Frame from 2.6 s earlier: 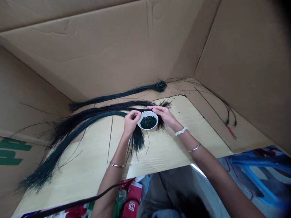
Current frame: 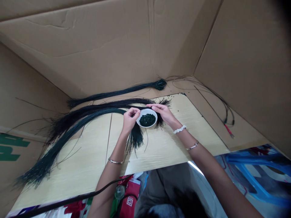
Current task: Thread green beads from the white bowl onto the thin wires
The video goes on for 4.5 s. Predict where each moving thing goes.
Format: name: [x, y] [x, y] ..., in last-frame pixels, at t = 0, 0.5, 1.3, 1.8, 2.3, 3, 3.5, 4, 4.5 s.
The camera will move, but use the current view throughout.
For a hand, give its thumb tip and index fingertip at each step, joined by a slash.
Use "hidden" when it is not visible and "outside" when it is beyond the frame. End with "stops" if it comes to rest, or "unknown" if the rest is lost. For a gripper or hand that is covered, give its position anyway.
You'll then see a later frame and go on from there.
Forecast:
right hand: [152, 107]/[148, 105] [152, 107]/[149, 105] [150, 111]/[148, 109] [150, 111]/[149, 109] [150, 111]/[148, 109] [149, 111]/[148, 110] [148, 112]/[147, 111] stops

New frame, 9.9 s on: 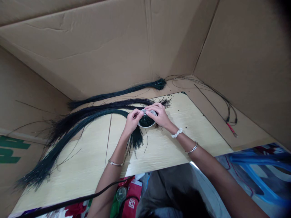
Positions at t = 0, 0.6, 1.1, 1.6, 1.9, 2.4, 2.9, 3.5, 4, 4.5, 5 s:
left hand: [145, 112]/[142, 116] [144, 113]/[142, 114] [136, 110]/[139, 108] [138, 112]/[139, 111] stops
right hand: [146, 113]/[145, 113] [148, 110]/[148, 113] [155, 105]/[154, 107] stops

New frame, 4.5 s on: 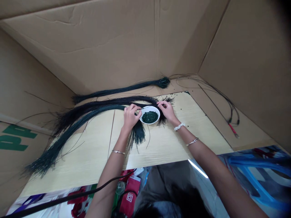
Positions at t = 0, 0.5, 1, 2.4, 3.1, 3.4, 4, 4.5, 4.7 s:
left hand: [140, 110]/[141, 109] [140, 110]/[141, 110] [141, 111]/[142, 108] [148, 110]/[146, 111] stops
right hand: [159, 104]/[158, 106] [158, 104]/[158, 107] [158, 103]/[157, 106] [151, 109]/[151, 111] stops

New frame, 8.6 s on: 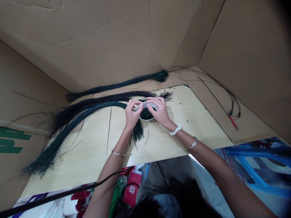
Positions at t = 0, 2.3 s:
thin dark green wire: [143, 104] [115, 92]
left hand: [142, 104]/[142, 105] [114, 90]/[117, 90]
right hand: [147, 105]/[144, 103] [124, 105]/[124, 106]

